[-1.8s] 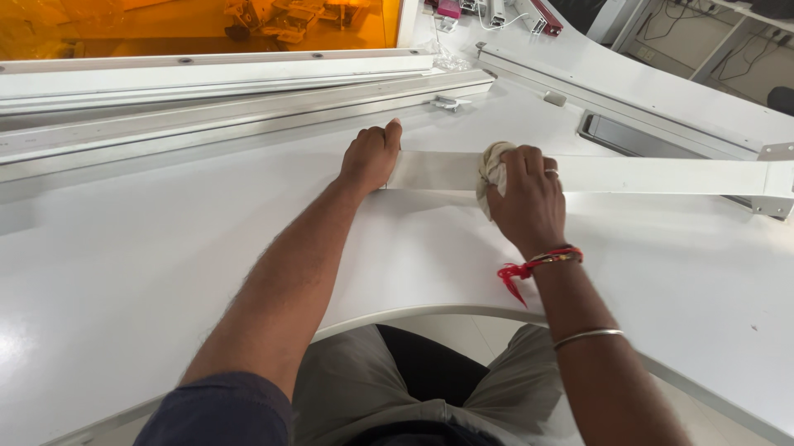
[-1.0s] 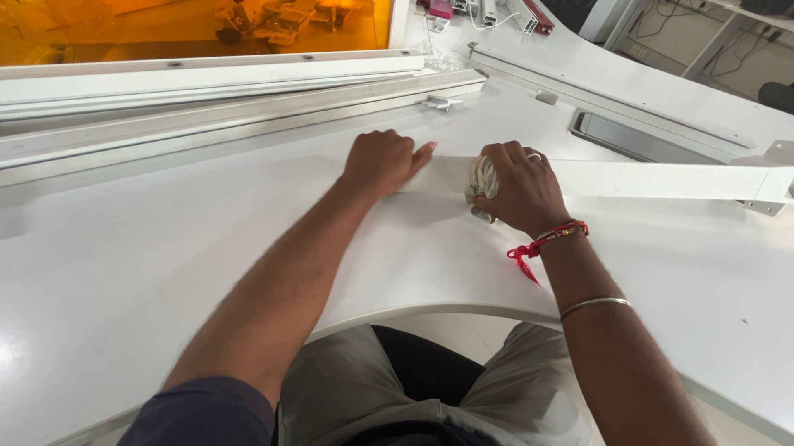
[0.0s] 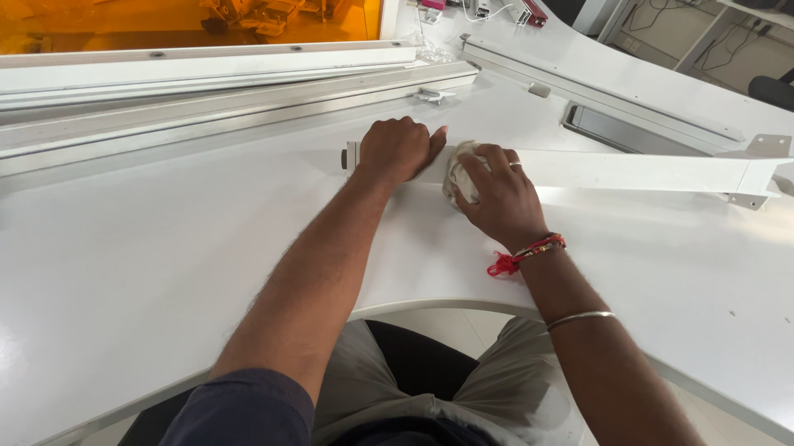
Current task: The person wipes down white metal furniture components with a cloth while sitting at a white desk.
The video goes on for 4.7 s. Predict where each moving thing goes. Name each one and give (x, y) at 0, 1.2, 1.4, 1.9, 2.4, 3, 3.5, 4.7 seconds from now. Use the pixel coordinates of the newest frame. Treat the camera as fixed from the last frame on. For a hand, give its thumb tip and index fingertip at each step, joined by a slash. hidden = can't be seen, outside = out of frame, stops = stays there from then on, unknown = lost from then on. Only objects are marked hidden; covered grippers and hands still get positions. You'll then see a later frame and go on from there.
white metal table leg with bracket: (564, 170) (566, 168) (566, 167) (567, 167) (567, 168) (563, 165) (554, 168) (539, 167)
crumpled off-white cloth: (463, 172) (486, 172) (520, 173) (519, 172) (499, 173) (518, 168) (510, 171) (493, 168)
left hand: (444, 131)/(411, 156) (441, 130)/(408, 157) (440, 130)/(406, 158) (440, 130)/(406, 158) (439, 129)/(405, 156) (434, 128)/(401, 155) (423, 129)/(391, 156) (488, 135)/(457, 160)
right hand: (461, 193)/(466, 161) (481, 184)/(488, 150) (522, 177)/(528, 145) (521, 177)/(529, 146) (496, 184)/(505, 155) (516, 177)/(524, 149) (504, 193)/(511, 140) (488, 191)/(499, 141)

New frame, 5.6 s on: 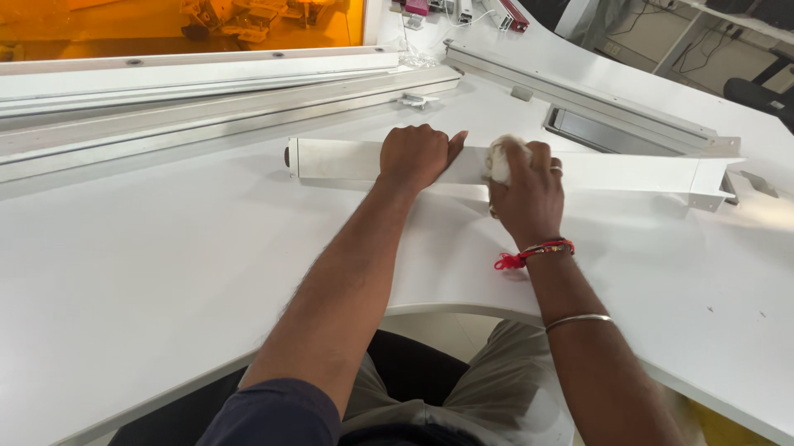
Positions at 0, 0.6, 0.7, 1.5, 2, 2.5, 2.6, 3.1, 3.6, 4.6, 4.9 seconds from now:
crumpled off-white cloth: (500, 165) (489, 169) (480, 169) (508, 172) (478, 173) (486, 172) (493, 171) (498, 168) (483, 169) (512, 162) (518, 161)
right hand: (493, 181)/(501, 146) (488, 186)/(493, 153) (482, 189)/(486, 157) (505, 181)/(517, 151) (475, 191)/(482, 157) (485, 188)/(493, 158) (490, 186)/(498, 158) (495, 182)/(503, 154) (484, 192)/(487, 160) (498, 197)/(513, 140) (506, 173)/(504, 145)

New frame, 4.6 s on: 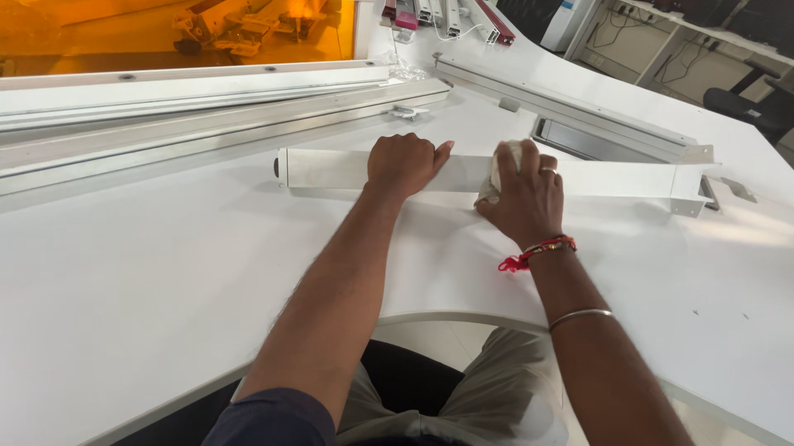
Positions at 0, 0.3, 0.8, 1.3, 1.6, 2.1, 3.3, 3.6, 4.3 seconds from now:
white metal table leg with bracket: (494, 175) (495, 176) (477, 178) (466, 175) (473, 173) (471, 174) (457, 176) stops
crumpled off-white cloth: (501, 170) (507, 169) (477, 178) (478, 178) (530, 170) (527, 174) (491, 171) (528, 163) (518, 164)
right hand: (488, 204)/(501, 148) (496, 180)/(492, 153) (477, 184)/(473, 160) (474, 193)/(477, 155) (529, 175)/(537, 146) (530, 179)/(544, 146) (495, 184)/(499, 161) (523, 178)/(549, 144) (523, 183)/(518, 155)

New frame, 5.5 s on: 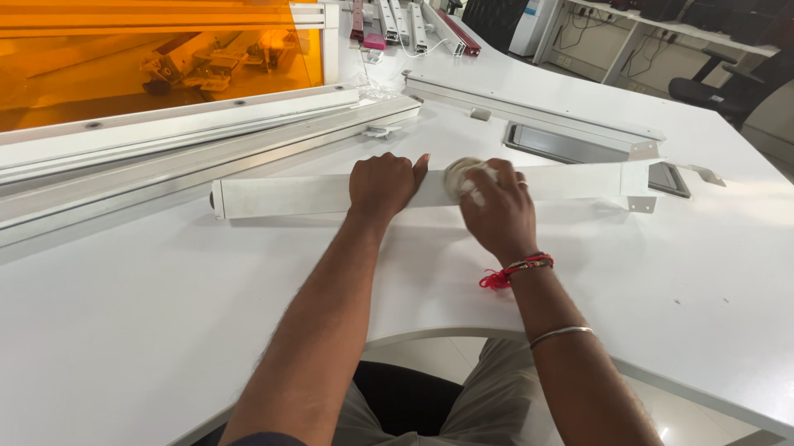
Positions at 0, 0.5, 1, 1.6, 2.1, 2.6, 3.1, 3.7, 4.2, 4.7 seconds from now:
white metal table leg with bracket: (437, 187) (436, 187) (436, 187) (439, 187) (438, 189) (439, 188) (432, 186) (436, 190) (415, 190) (418, 188)
crumpled off-white cloth: (465, 181) (470, 182) (498, 176) (511, 174) (500, 173) (505, 178) (509, 171) (510, 172) (484, 171) (485, 174)
left hand: (427, 158)/(399, 189) (427, 158)/(398, 189) (427, 159)/(396, 190) (426, 158)/(397, 190) (427, 160)/(398, 191) (427, 159)/(397, 190) (423, 159)/(393, 190) (422, 163)/(393, 192) (448, 162)/(426, 189) (452, 161)/(426, 191)
right hand: (470, 194)/(472, 178) (474, 193)/(479, 180) (493, 179)/(498, 167) (505, 181)/(506, 161) (497, 186)/(490, 167) (503, 180)/(507, 157) (503, 190)/(506, 162) (487, 209)/(488, 168) (465, 210)/(465, 168) (489, 182)/(496, 158)

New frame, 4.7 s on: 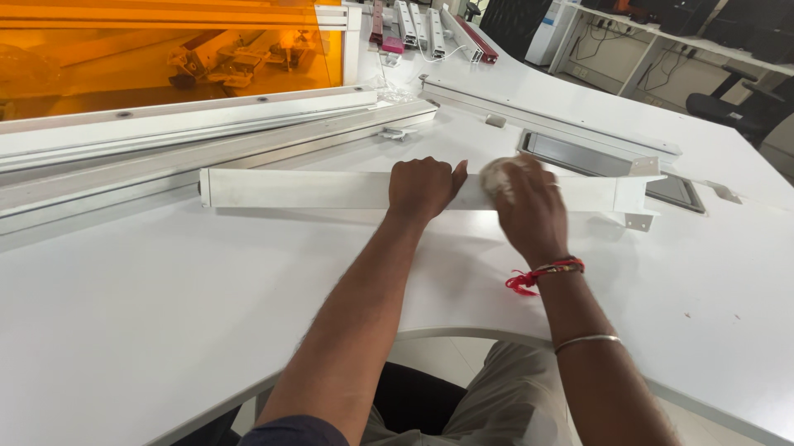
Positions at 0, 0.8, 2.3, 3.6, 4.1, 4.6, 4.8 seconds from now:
crumpled off-white cloth: (498, 180) (504, 180) (500, 182) (560, 178) (571, 185) (599, 182) (625, 191)
right hand: (502, 187)/(509, 164) (505, 189)/(520, 164) (503, 195)/(517, 169) (554, 185)/(576, 167) (567, 185)/(589, 171) (601, 189)/(619, 170) (627, 195)/(648, 185)

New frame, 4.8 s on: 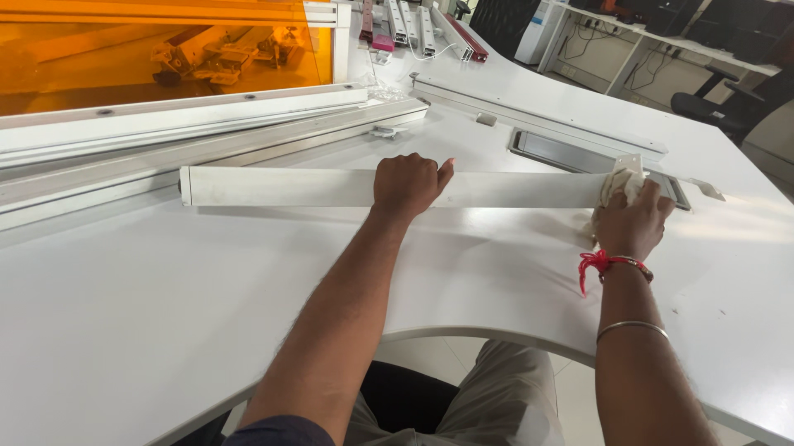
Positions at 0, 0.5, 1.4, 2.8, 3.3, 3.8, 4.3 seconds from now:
white metal table leg with bracket: (416, 188) (413, 188) (419, 189) (440, 187) (448, 184) (467, 188) (481, 188)
crumpled off-white cloth: (617, 190) (576, 197) (514, 183) (446, 180) (460, 181) (471, 188) (482, 189)
left hand: (450, 162)/(418, 193) (462, 187)/(426, 176) (461, 204)/(439, 174) (433, 179)/(395, 188) (438, 170)/(401, 185) (456, 199)/(423, 186) (408, 202)/(368, 193)
right hand: (619, 193)/(639, 183) (581, 190)/(598, 175) (511, 192)/(519, 166) (441, 208)/(451, 167) (452, 204)/(466, 164) (467, 206)/(477, 178) (477, 206)/(487, 180)

